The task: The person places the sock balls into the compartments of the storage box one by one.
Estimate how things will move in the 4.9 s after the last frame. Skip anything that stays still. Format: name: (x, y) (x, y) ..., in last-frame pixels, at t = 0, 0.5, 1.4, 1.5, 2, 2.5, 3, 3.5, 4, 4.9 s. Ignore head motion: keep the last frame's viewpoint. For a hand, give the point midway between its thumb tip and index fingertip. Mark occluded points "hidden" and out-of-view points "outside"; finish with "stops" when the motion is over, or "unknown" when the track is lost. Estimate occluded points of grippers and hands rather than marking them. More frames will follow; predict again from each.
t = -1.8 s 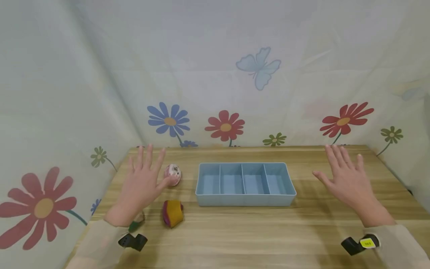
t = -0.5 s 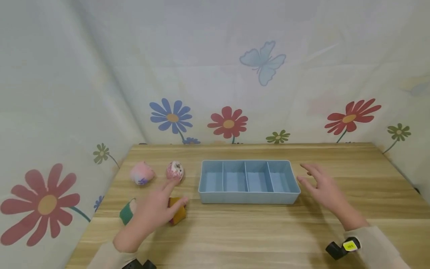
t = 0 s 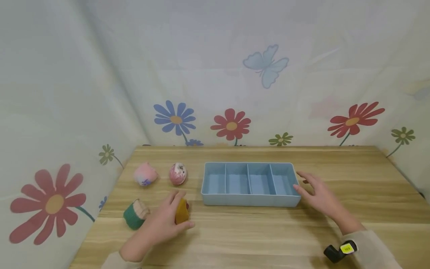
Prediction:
mustard and maroon sock ball: (181, 211) (180, 211) (179, 211) (178, 210) (177, 198) (186, 184) (199, 179) (205, 176) (210, 177) (216, 180)
left hand: (187, 204) (184, 207) (180, 207) (179, 206) (178, 195) (187, 183) (200, 177) (205, 174) (210, 175) (217, 178)

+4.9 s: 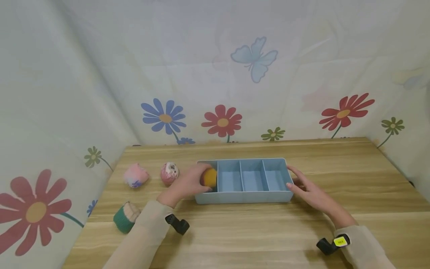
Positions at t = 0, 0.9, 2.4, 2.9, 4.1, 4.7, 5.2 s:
left hand: (209, 177) (210, 175) (174, 170) (172, 173) stops

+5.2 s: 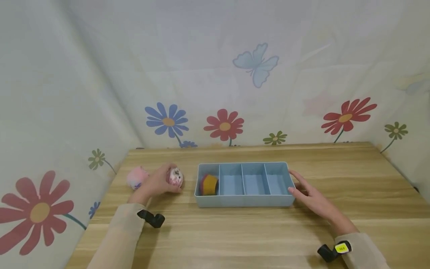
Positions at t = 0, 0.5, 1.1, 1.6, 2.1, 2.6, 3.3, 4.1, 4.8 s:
pink and white patterned sock ball: (175, 178) (174, 175) (174, 172) (181, 170) (187, 168) (194, 167) (206, 168) (218, 170) (229, 173)
left hand: (176, 177) (175, 174) (176, 170) (183, 169) (188, 166) (196, 165) (207, 167) (220, 169) (230, 172)

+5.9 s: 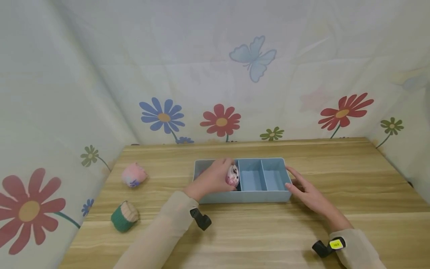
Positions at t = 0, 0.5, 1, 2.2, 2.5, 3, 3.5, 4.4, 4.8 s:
left hand: (231, 175) (231, 177) (231, 178) (219, 165) (212, 166) (204, 168) (196, 169) (177, 175) (168, 176)

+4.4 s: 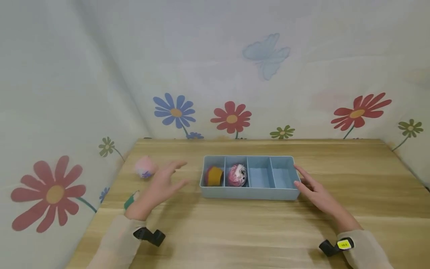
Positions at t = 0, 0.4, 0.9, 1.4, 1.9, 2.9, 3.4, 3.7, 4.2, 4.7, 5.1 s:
green and beige sock ball: (132, 200) (132, 200) (132, 200) (132, 200) (132, 200) (132, 200) (141, 206) (140, 205) (140, 205) stops
left hand: (187, 169) (178, 170) (177, 171) (175, 172) (165, 178) (147, 194) (143, 199) (144, 199) (143, 201) (141, 198) (141, 196)

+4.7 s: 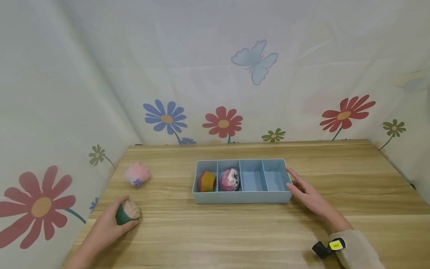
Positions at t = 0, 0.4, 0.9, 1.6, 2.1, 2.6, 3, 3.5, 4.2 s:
green and beige sock ball: (128, 212) (128, 211) (133, 209) (142, 205) (148, 201) (158, 194) (161, 191) (163, 190) (166, 187)
left hand: (132, 206) (132, 204) (136, 203) (145, 200) (151, 196) (160, 190) (164, 188) (166, 186) (169, 183)

